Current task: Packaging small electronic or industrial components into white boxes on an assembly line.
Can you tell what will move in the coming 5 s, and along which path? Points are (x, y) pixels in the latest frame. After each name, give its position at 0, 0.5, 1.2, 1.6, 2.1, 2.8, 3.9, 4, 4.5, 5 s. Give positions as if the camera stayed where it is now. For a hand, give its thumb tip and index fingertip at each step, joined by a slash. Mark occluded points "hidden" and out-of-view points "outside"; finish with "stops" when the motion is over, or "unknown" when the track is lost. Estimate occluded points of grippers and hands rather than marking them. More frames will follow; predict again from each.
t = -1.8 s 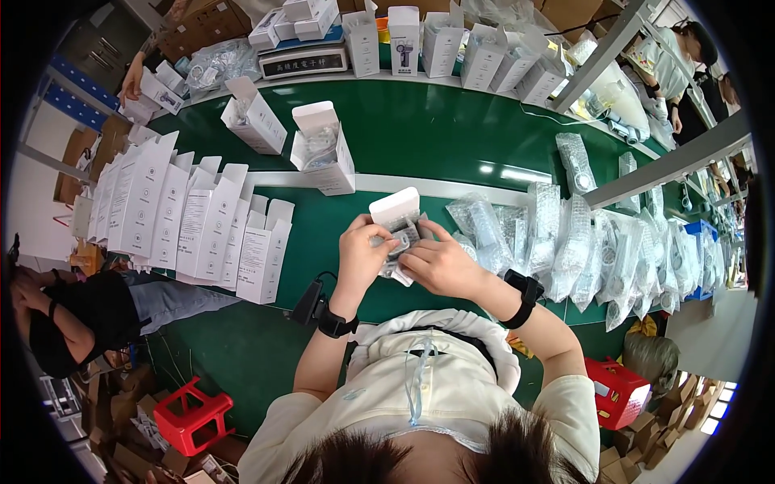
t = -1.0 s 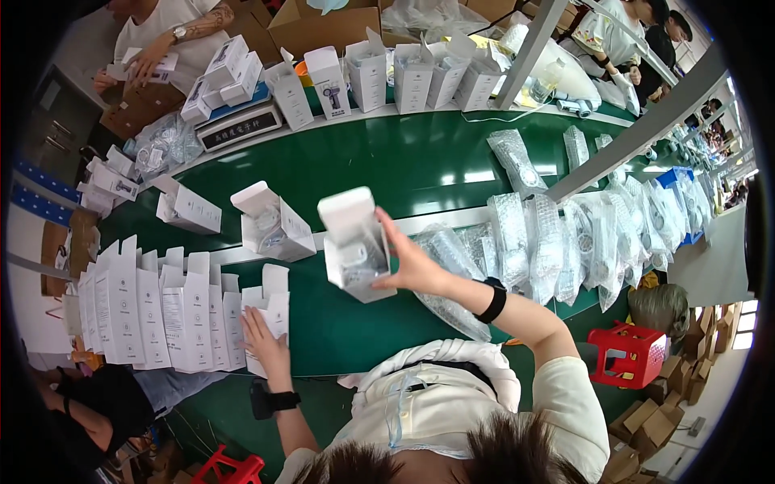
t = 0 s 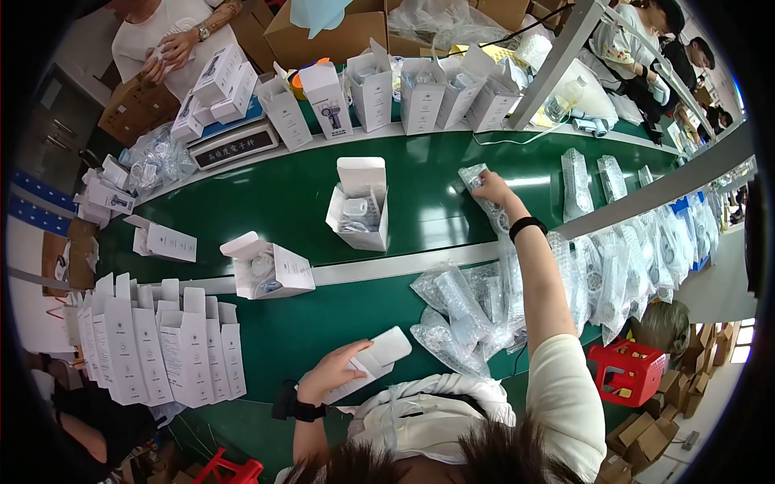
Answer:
white carton: (266, 269) (266, 269) (266, 269) (266, 269) (266, 269) (266, 269) (266, 269) (266, 269) (255, 269) (356, 174)
white carton: (367, 361) (386, 311) (363, 334) (367, 343) (376, 359) (356, 357) (340, 179) (342, 176) (252, 221) (252, 221)
white carton: hidden hidden hidden hidden (231, 370) (231, 370) (346, 346) (353, 345) (364, 355) (350, 333)
bubble-wrapped device: (487, 196) (478, 230) (377, 343) (378, 349) (381, 361) hidden hidden hidden hidden hidden
small clear accessory bag: hidden hidden hidden hidden (498, 340) (368, 341) hidden hidden hidden hidden
left hand: (366, 380)/(371, 341) (401, 332)/(367, 307) (378, 344)/(335, 335) (379, 352)/(339, 340) (379, 352)/(366, 340) (362, 337)/(357, 332) (360, 376)/(335, 353) (373, 373)/(348, 347) (371, 356)/(351, 322) (358, 368)/(327, 316)
right hand: (475, 191)/(479, 168) (513, 210)/(515, 181) (469, 340)/(472, 329) (512, 335)/(522, 330) (530, 330)/(527, 321) (386, 356)/(372, 354) (346, 192)/(379, 126) (342, 185)/(375, 125) (276, 294)/(269, 228) (365, 191)/(412, 124)

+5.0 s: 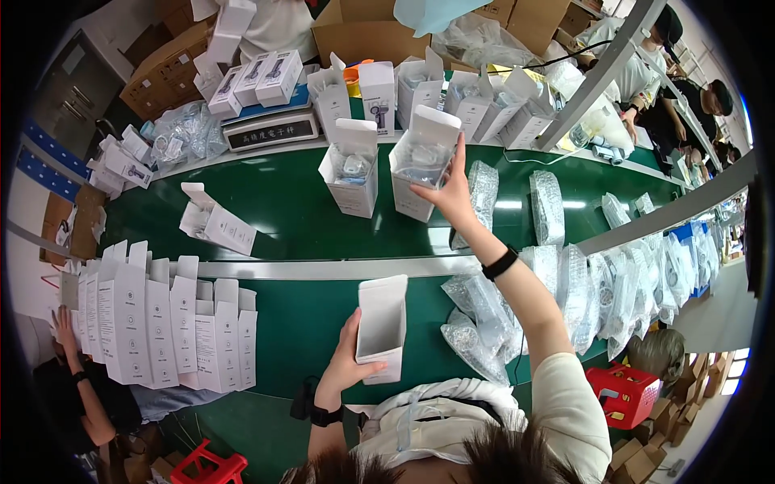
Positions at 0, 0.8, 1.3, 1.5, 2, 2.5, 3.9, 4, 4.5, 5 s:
white carton: (421, 169) (396, 183) stops
white carton: (381, 329) (399, 299) (410, 302) (382, 320) (396, 307) (402, 306) (417, 339) (423, 338) (440, 325) (447, 329)
bubble-wrapped device: (480, 200) (452, 214) (461, 265) (409, 303) (413, 296) (417, 325) (420, 348) (422, 346) (443, 338) (449, 339)
small clear accessory bag: hidden hidden hidden hidden hidden hidden (518, 348) (467, 352) (465, 325) (498, 302)
left hand: (387, 364)/(361, 310) (411, 331)/(386, 297) (432, 317)/(394, 298) (410, 325)/(365, 316) (424, 339)/(390, 328) (427, 344)/(397, 332) (411, 356)/(428, 332) (413, 357)/(431, 330) (435, 349)/(445, 316) (446, 345)/(451, 321)
right hand: (413, 190)/(463, 133) (455, 190)/(470, 167) (483, 271)/(511, 248) (427, 317)/(440, 291) (425, 325)/(422, 293) (416, 361)/(422, 340) (542, 345)/(533, 331) (488, 352)/(468, 344) (483, 323)/(471, 321) (525, 294)/(525, 285)

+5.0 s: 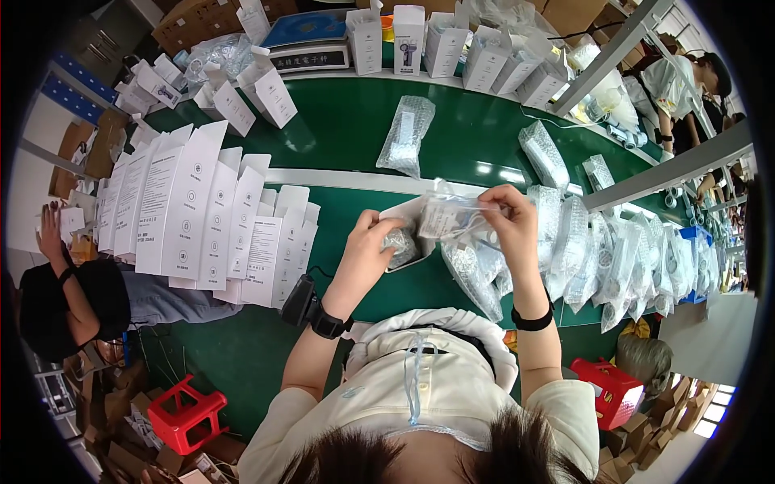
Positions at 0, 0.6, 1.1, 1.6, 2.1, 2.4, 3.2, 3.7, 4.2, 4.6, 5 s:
white carton: (403, 236) (413, 229) (416, 227) (422, 234) (425, 235) (425, 235) (410, 66) (351, 86) stops
white carton: hidden hidden hidden hidden hidden hidden hidden (293, 259) (293, 259) (288, 250) (423, 212)
bubble-wrapped device: (406, 136) (406, 136) (406, 136) (406, 136) (406, 136) (406, 136) (314, 117) (407, 179) (441, 223) stops
bubble-wrapped device: (544, 155) (544, 155) (544, 155) (544, 155) (544, 155) (544, 155) (544, 155) (459, 134) (487, 223) hidden hidden
small clear accessory bag: (453, 218) (426, 245) (411, 251) (408, 249) (412, 252) (423, 251) (413, 58) (347, 76) stops
small clear accessory bag: hidden hidden hidden (469, 191) (469, 191) (469, 191) (469, 191) (469, 191) (451, 160) (470, 149) (509, 229)
left hand: (394, 250)/(400, 225) (397, 246)/(406, 219) (396, 248)/(408, 219) (397, 248)/(409, 223) (392, 244)/(400, 227) (385, 243)/(393, 228) (319, 151)/(297, 142) (412, 221)/(384, 205) (398, 226)/(375, 205) (305, 243)/(289, 222) (413, 252)/(399, 218)
right hand: (478, 214)/(478, 204) (428, 226)/(428, 221) (417, 236)/(412, 228) (410, 275)/(408, 263) (412, 280)/(417, 269) (419, 269)/(420, 243) (387, 113)/(415, 72) (452, 154)/(464, 116) (462, 177)/(459, 155) (476, 149)/(477, 141) (444, 266)/(447, 195)

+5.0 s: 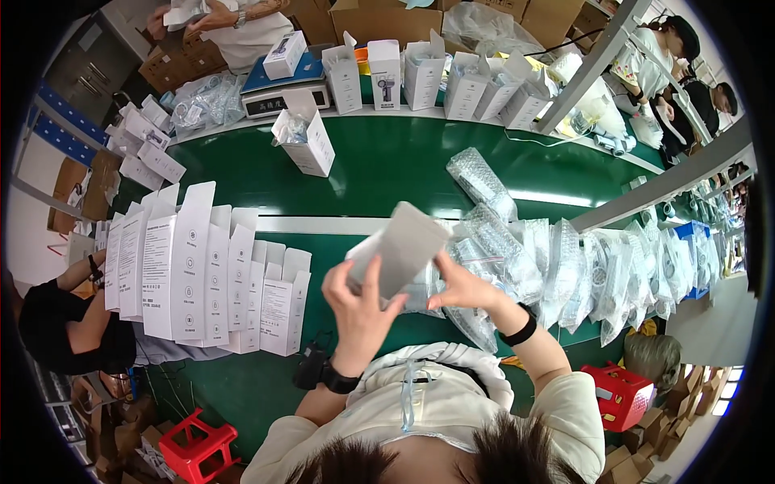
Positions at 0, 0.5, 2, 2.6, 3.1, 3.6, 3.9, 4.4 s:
white carton: (394, 254) (365, 236) (355, 267) (348, 263) (354, 267) (346, 259) (347, 266) (345, 266)
bubble-wrapped device: (481, 184) (458, 180) (357, 276) hidden hidden hidden hidden hidden
small clear accessory bag: (475, 260) (475, 260) (470, 275) (351, 295) (358, 279) (343, 288) (342, 286) (341, 280)
left hand: (391, 297)/(370, 262) (383, 272)/(351, 225) (364, 289)/(332, 265) (338, 265)/(335, 262) stops
right hand: (422, 309)/(421, 236) (443, 180)/(451, 144) (468, 267)/(470, 261) (350, 284)/(338, 276) (374, 269)/(367, 261) (353, 271)/(347, 265) (352, 299)/(356, 285) (366, 290)/(360, 245)

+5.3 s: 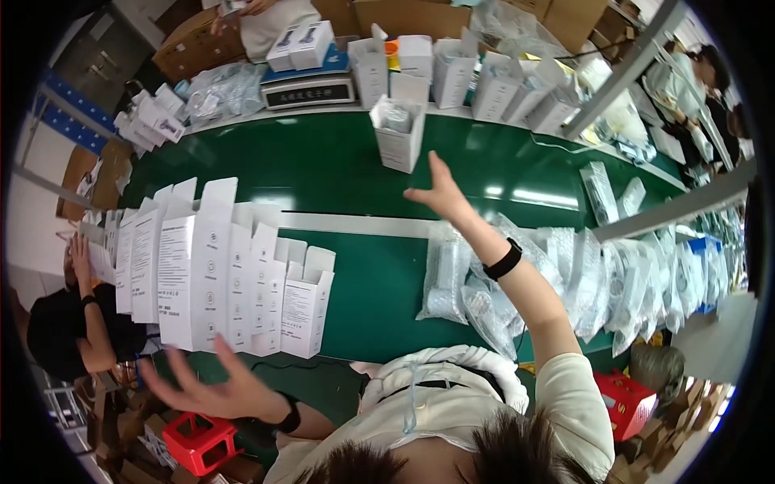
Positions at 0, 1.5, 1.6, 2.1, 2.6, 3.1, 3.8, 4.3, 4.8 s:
white carton: (305, 312) (382, 251) (381, 251) (388, 304) (422, 282) (373, 264) (386, 282) (387, 279) (399, 274)
bubble-wrapped device: (444, 273) (430, 258) (434, 251) (420, 280) (440, 300) (378, 271) (401, 289) (396, 282) (405, 277)
left hand: (203, 338)/(167, 339) (396, 280)/(364, 253) (395, 279)/(362, 253) (394, 307)/(369, 274) (435, 323)/(408, 287) (388, 287)/(352, 265) (398, 306)/(353, 276) (403, 311)/(353, 265) (404, 305)/(377, 268)
right hand: (406, 193)/(433, 150) (429, 260)/(445, 219) (437, 249)/(455, 213) (434, 294)/(429, 250) (476, 329)/(482, 299) (561, 315)/(585, 288) (551, 291)/(576, 270) (515, 293)/(516, 267) (550, 261)/(549, 251)

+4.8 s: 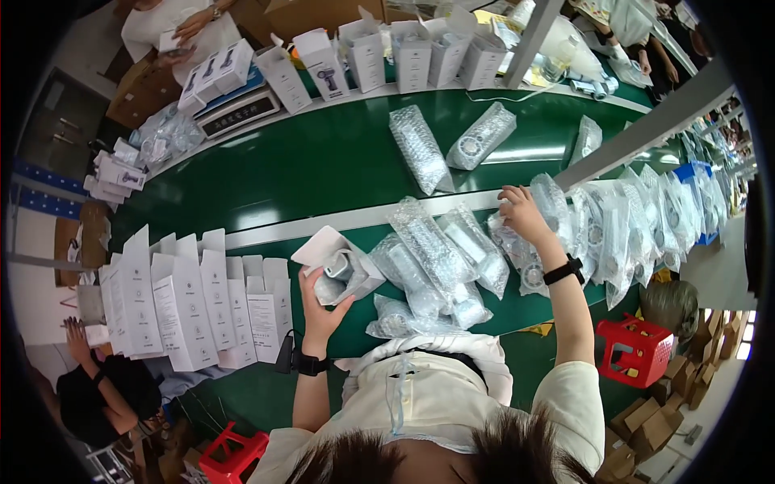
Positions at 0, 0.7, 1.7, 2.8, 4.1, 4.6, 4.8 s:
white carton: (338, 269) (315, 287) (241, 172) (190, 197) stops
white carton: (269, 321) (269, 321) (332, 298) (320, 276) (290, 274) (328, 263) (326, 261)
bubble-wrapped device: (420, 149) (420, 149) (420, 149) (371, 202) (328, 285) (347, 266) (336, 267)
bubble-wrapped device: (481, 136) (481, 136) (481, 136) (481, 136) (365, 160) (498, 229) (498, 229)
small clear accessory bag: (506, 227) (324, 303) (261, 168) hidden hidden hidden hidden
left hand: (349, 298)/(310, 268) (331, 274)/(327, 269) (345, 303)/(322, 266) (332, 275)/(292, 252) (310, 283)/(282, 272) (342, 279)/(318, 263) (344, 280)/(322, 263)
right hand: (508, 222)/(504, 211) (348, 312)/(340, 295) (281, 185)/(284, 121) (341, 188)/(358, 165) (359, 163)/(348, 149) (441, 239)/(431, 222) (353, 285)/(341, 280)

